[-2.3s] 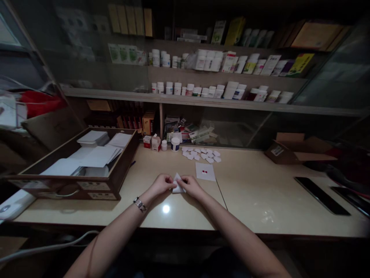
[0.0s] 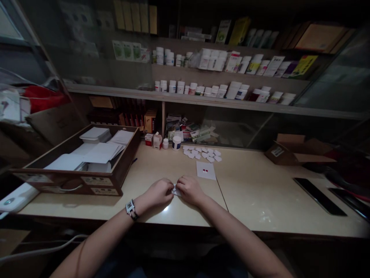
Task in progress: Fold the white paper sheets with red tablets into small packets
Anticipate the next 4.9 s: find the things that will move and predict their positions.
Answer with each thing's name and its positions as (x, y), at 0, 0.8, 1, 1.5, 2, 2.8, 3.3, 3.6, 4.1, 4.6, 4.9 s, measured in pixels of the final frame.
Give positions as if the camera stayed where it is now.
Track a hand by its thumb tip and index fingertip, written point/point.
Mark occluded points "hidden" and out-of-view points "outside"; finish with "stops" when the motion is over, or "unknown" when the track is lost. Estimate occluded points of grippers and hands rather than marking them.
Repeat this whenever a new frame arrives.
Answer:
right hand: (175, 189)/(177, 189) (178, 196)/(174, 191) (178, 209)/(175, 191) (181, 213)/(176, 190) (184, 185)/(181, 184) (178, 188)/(178, 186) (178, 188)/(177, 188) (181, 189)/(178, 190) (178, 193)/(178, 195) (179, 209)/(175, 195) (182, 216)/(176, 195)

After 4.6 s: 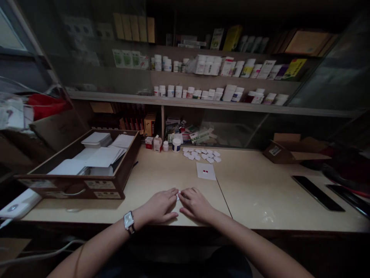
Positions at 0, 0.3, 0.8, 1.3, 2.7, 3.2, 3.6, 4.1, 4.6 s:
white paper sheet with red tablets: (178, 195) (180, 194) (181, 195) (178, 189) (178, 188) (181, 185) stops
left hand: (177, 217)/(181, 199) (179, 216)/(182, 197) (178, 204)/(180, 197) (177, 194)/(179, 187) (182, 195)/(176, 194) (180, 182)/(179, 190) (180, 183)/(178, 188) (185, 183)/(180, 187) (184, 185)/(180, 188)
right hand: (181, 210)/(177, 196) (184, 217)/(178, 197) (188, 195)/(185, 194) (181, 189)/(180, 182) (175, 191)/(179, 191) (180, 187)/(181, 188) (181, 184)/(181, 185) (181, 181)/(183, 184) (183, 177)/(186, 186)

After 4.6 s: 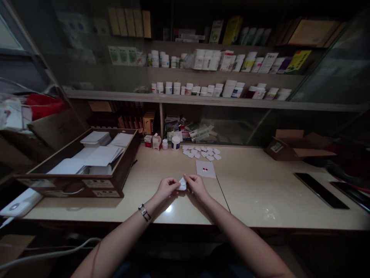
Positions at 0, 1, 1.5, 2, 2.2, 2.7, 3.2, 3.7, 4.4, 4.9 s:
white paper sheet with red tablets: (182, 185) (178, 180) (178, 178) (177, 177) (177, 175) (178, 176) (179, 177) (177, 176) stops
left hand: (183, 183)/(179, 186) (181, 175)/(177, 179) (178, 174)/(178, 178) (180, 176)/(177, 177) (180, 176)/(177, 177) (181, 176)/(179, 178) (181, 177)/(180, 179) (178, 173)/(180, 172) (180, 174)/(178, 174) (179, 171)/(176, 173)
right hand: (182, 175)/(185, 184) (179, 175)/(180, 178) (183, 178)/(178, 177) (181, 180)/(177, 177) (179, 177)/(176, 175) (180, 176)/(181, 178) stops

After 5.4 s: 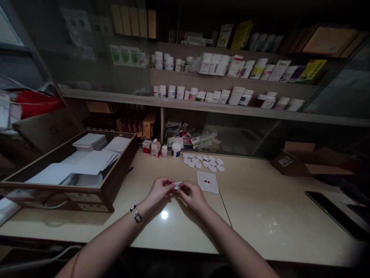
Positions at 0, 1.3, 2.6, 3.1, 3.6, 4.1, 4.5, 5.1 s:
left hand: (178, 184)/(174, 184) (178, 187)/(178, 192) (178, 185)/(177, 189) (177, 189)/(182, 187) (177, 186)/(178, 182) (178, 186)/(176, 191) stops

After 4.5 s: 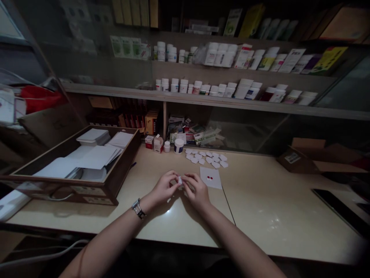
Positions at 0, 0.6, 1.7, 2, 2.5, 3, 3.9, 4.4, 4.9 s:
white paper sheet with red tablets: (180, 181) (182, 180) (184, 182) (183, 181) (183, 181) (181, 182) (182, 184) (215, 161) hidden
left hand: (181, 183)/(181, 187) (182, 183)/(181, 184) (183, 184)/(180, 175) (185, 182)/(178, 180) (183, 179)/(178, 187) (181, 177)/(178, 185) (180, 177)/(178, 181) (175, 175)/(177, 177) (174, 173)/(173, 181)
right hand: (185, 183)/(181, 180) (184, 184)/(181, 184) (182, 184)/(186, 173) (183, 182)/(188, 171) (182, 183)/(185, 173) (184, 177)/(183, 181) (187, 177)/(188, 178) (213, 162)/(213, 163) (217, 164)/(214, 161)

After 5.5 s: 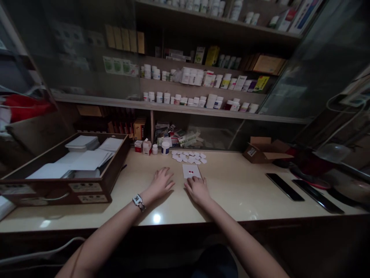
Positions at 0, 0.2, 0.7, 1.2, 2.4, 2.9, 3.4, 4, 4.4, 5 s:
white paper sheet with red tablets: (191, 172) (183, 174) (164, 186) (164, 186) (165, 183) (165, 181) (164, 180) stops
left hand: (172, 182)/(173, 175) (171, 183)/(172, 176) (160, 197)/(161, 200) (161, 197)/(158, 199) (159, 190)/(159, 193) (159, 183)/(160, 185) (159, 181)/(161, 181) (160, 180)/(161, 181) (165, 187)/(166, 186) (169, 190)/(168, 185)
right hand: (185, 184)/(188, 183) (181, 187)/(182, 186) (169, 210)/(168, 200) (172, 201)/(168, 193) (172, 191)/(170, 192) (171, 185)/(170, 186) (171, 181)/(169, 177) (170, 179)/(169, 177) (170, 178)/(168, 176) (176, 180)/(173, 178)

